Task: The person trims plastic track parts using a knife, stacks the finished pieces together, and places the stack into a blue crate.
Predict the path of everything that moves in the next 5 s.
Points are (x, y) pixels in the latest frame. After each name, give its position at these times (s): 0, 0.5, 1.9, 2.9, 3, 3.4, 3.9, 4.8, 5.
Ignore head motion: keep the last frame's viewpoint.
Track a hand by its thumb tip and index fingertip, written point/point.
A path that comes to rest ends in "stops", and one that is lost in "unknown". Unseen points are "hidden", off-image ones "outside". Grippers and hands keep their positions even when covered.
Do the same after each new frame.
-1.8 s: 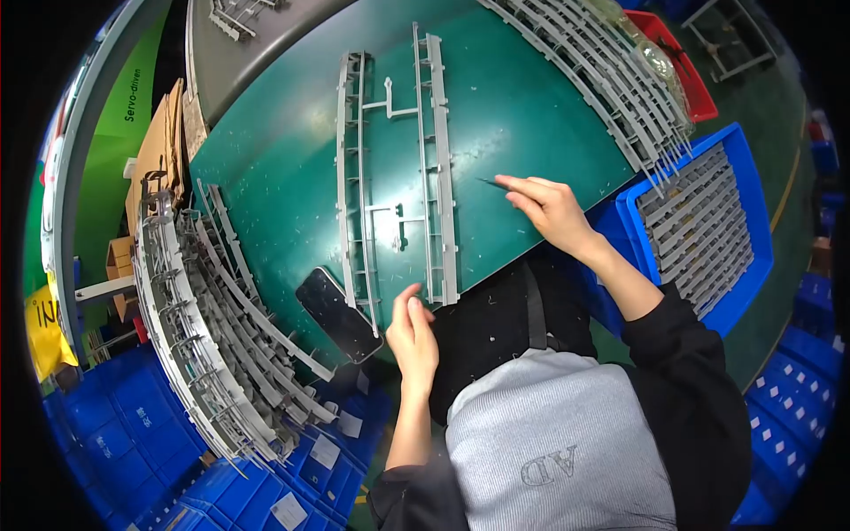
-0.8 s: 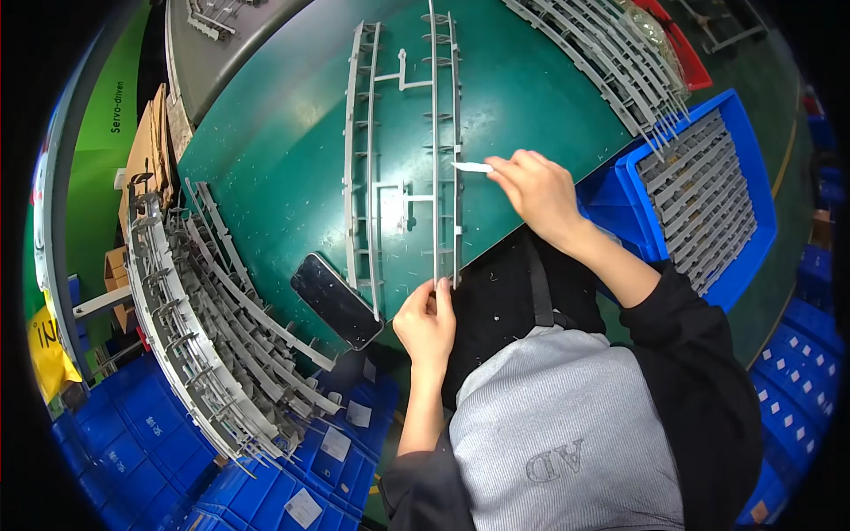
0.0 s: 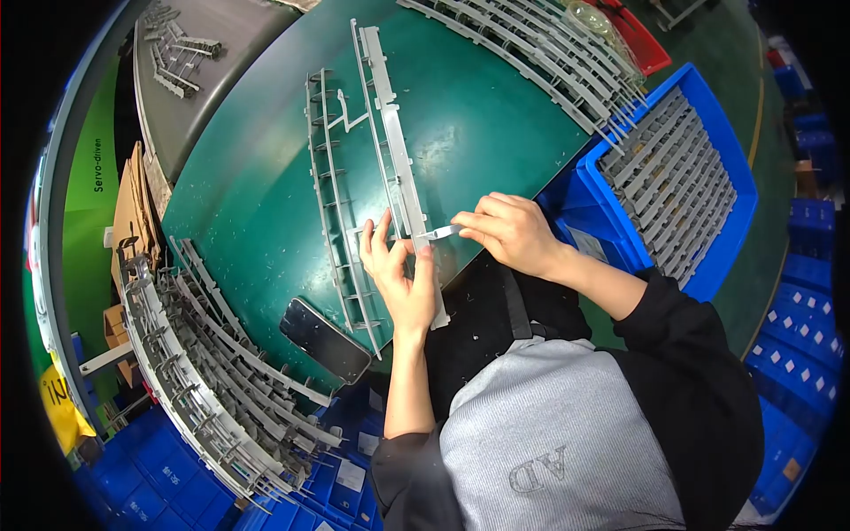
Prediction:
utility knife: (449, 230) (496, 176) (446, 252) (464, 238) (468, 232) (422, 182) (320, 201) (288, 38) (307, 24)
gray plastic twin-rail track part: (372, 192) (376, 189) (377, 211) (374, 219) (376, 209) (366, 190) (352, 185) (403, 201) (406, 199)
left hand: (426, 254)/(423, 260) (434, 230)/(424, 232) (339, 263)/(360, 273) (346, 251)/(350, 277) (327, 224)/(313, 244) (275, 119)/(292, 116) (243, 183)/(279, 170) (281, 185)/(315, 179) (289, 178)/(327, 160)
right hand: (469, 231)/(463, 219) (490, 199)/(483, 209) (455, 250)/(462, 264) (475, 235)/(481, 261) (475, 231)/(479, 258) (441, 180)/(449, 200) (333, 203)/(342, 198) (343, 61)/(282, 61) outside

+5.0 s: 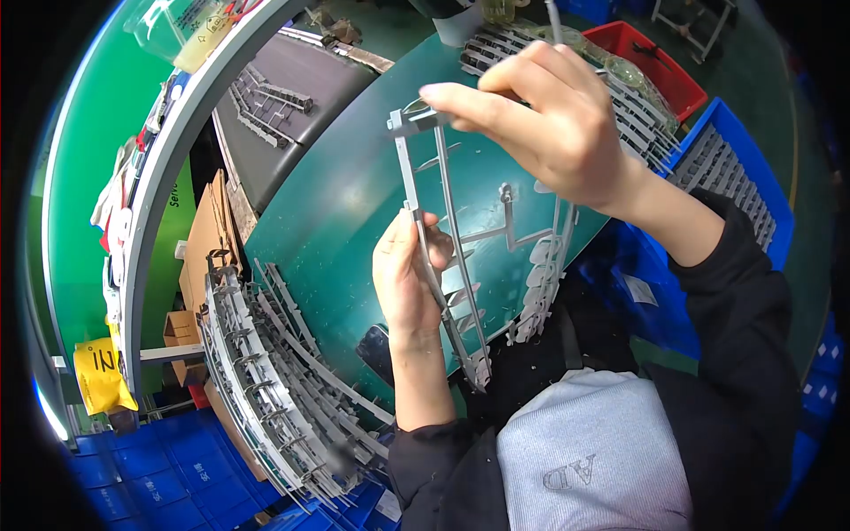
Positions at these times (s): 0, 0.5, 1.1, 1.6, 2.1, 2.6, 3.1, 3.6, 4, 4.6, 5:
utility knife: (432, 118) (527, 215) hidden hidden hidden (518, 201) (478, 213) (484, 234) (565, 214) (541, 262) (500, 285)
gray plastic twin-rail track part: (485, 239) (473, 243) (477, 245) (537, 225) (529, 213) (471, 265) (455, 270) (460, 237) (494, 155) (510, 142) (510, 142)
left hand: (402, 216)/(430, 206) (438, 268)/(429, 245) (457, 246)/(468, 237) (507, 306)/(513, 298) (510, 287)/(509, 271) (435, 290)/(416, 267) (435, 252)/(420, 223) (458, 256)/(442, 246) (491, 145)/(489, 156) (391, 307)/(362, 274) (280, 451)/(282, 456)
right hand: (478, 104)/(449, 89) (526, 211)/(519, 188) (484, 301)/(455, 297) (576, 204)/(585, 199) (556, 194)/(534, 190) (510, 236)/(498, 206) (469, 251)/(452, 245) (487, 249)/(475, 232) (551, 220)/(540, 192) (524, 280)/(510, 252) (505, 300)/(488, 288)

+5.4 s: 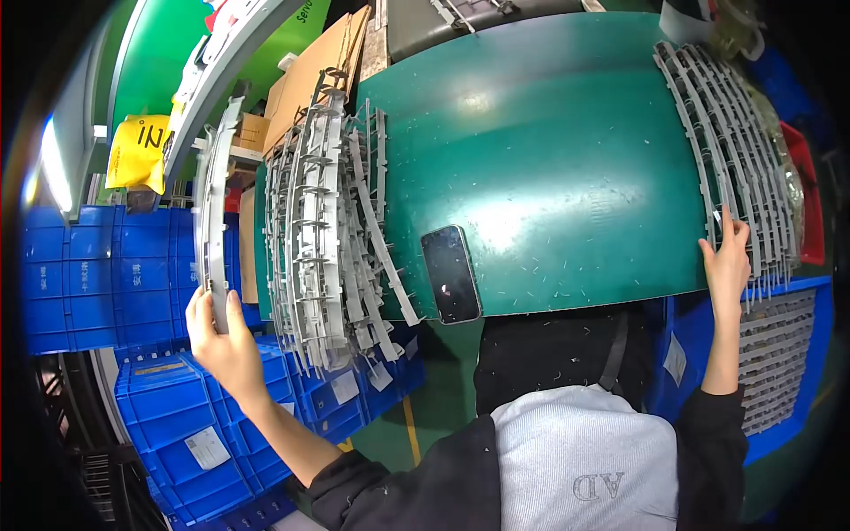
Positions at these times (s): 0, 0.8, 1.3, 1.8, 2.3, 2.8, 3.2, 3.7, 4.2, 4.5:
utility knife: (719, 223) (649, 254) (591, 276) (582, 291) (647, 262) (619, 293) (623, 296) (627, 289) (654, 282) (632, 278)
gray plastic twin-rail track part: (212, 212) (598, 173) (591, 181) (589, 184) (595, 208) (593, 220) (593, 220) (590, 222) (582, 209) (593, 188)
left hand: (227, 296)/(215, 287) (586, 275)/(581, 250) (562, 291)/(558, 283) (557, 293)/(555, 290) (587, 299)/(575, 288) (601, 297)/(595, 293) (597, 303)/(593, 299) (593, 305)/(590, 300) (610, 259)/(602, 259) (623, 272)/(611, 278)
right hand: (713, 247)/(725, 210) (713, 247)/(715, 229) (604, 281)/(603, 267) (606, 285)/(607, 277) (648, 278)/(647, 267) (631, 303)/(632, 290) (639, 304)/(639, 293) (641, 302)/(642, 288) (657, 296)/(646, 303) (633, 299)/(625, 312)

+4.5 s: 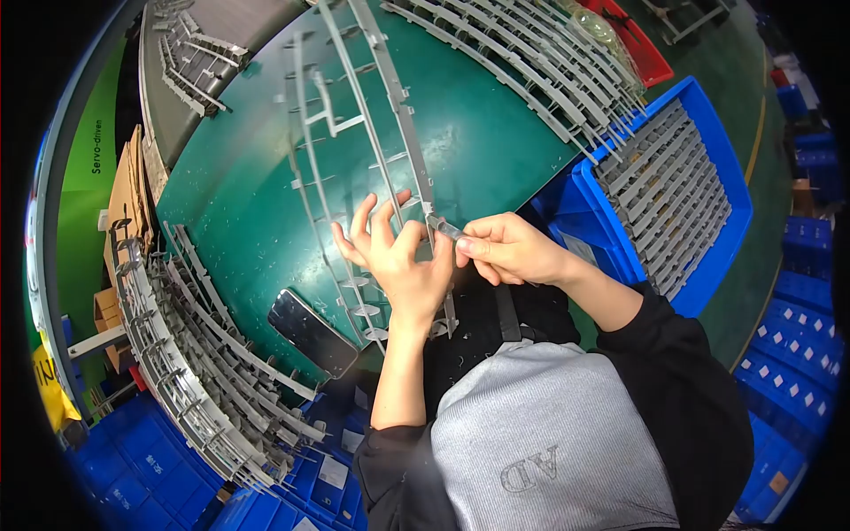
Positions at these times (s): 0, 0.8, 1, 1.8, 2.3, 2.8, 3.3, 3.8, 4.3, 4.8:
utility knife: (449, 230) (475, 216) (425, 263) (423, 288) (450, 252) (251, 124) (260, 152) (162, 163) (416, 86) (404, 173)
gray plastic twin-rail track part: (361, 173) (377, 195) (377, 198) (351, 174) (361, 181) (341, 167) (350, 184) (407, 182) (371, 193) (359, 182)
left hand: (439, 230)/(429, 245) (329, 239)/(328, 250) (338, 250)/(354, 260) (322, 239)/(338, 255) (275, 135)/(290, 137) (225, 164)/(250, 154) (235, 176)/(260, 166) (289, 151)/(323, 154) (312, 211)/(294, 186) (370, 227)/(350, 204)
right hand: (464, 250)/(467, 266) (477, 228)/(476, 237) (436, 262)/(445, 273) (429, 282)/(445, 303) (463, 251)/(470, 270) (278, 119)/(310, 141) (303, 127)/(281, 118) (221, 98)/(169, 112) (433, 98)/(411, 71) (389, 199)/(366, 198)

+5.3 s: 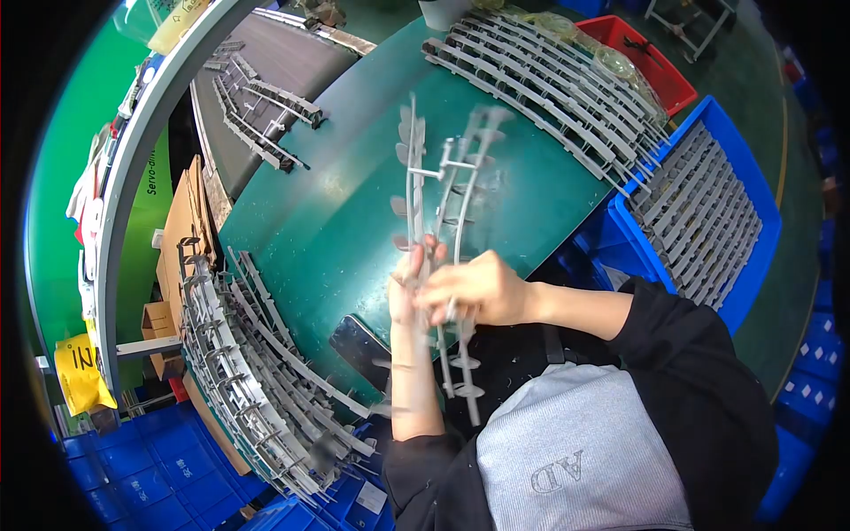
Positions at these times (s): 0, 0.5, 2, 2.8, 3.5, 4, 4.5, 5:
utility knife: hidden hidden (482, 201) (541, 219) (578, 231) hidden hidden hidden
gray plastic twin-rail track part: (438, 259) (449, 249) (444, 251) (491, 137) hidden hidden hidden hidden
stack of gray plastic tracks: (555, 86) (555, 86) (555, 86) (579, 74) (508, 171) (509, 187) (503, 178) (504, 186)
left hand: (415, 259)/(429, 248) (448, 293)/(454, 280) (432, 226)/(421, 199) (484, 120)/(483, 131) (451, 247)/(408, 225) (501, 337)/(492, 283) (510, 321)/(498, 271) (430, 269)/(417, 259)
right hand: (445, 295)/(419, 288) (554, 103)/(554, 93) (472, 236)/(472, 240) (587, 105)/(580, 103) (572, 242)/(570, 233) (570, 262)/(564, 230) (563, 253)/(553, 222) (553, 267)/(546, 228)

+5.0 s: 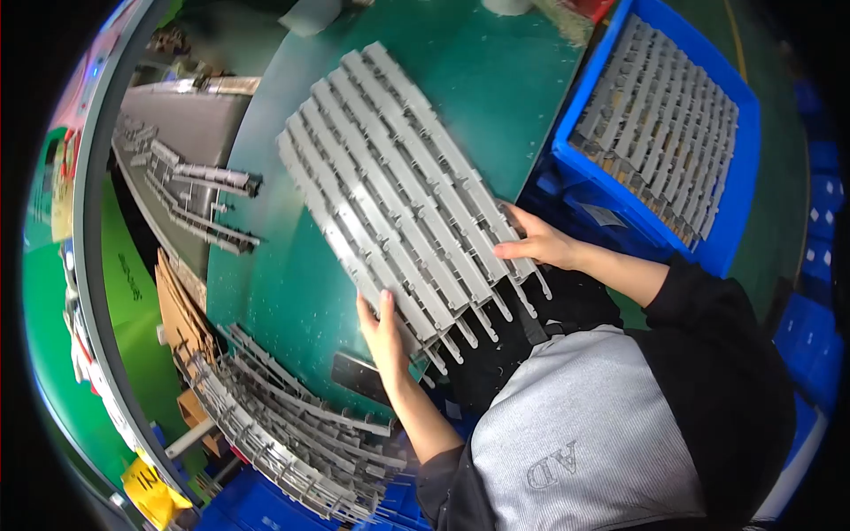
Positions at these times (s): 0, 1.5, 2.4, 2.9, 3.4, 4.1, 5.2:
stack of gray plastic tracks: (401, 202) (708, 101) (628, 179) stops
left hand: (378, 297)/(367, 286) (666, 147)/(642, 114) (287, 520)/(251, 509) (349, 387)/(309, 347) (316, 386)/(283, 349) (304, 407)/(278, 372) (290, 502)/(260, 478)
right hand: (498, 253)/(482, 207) (730, 202)/(735, 219) (298, 376)/(241, 366) unknown

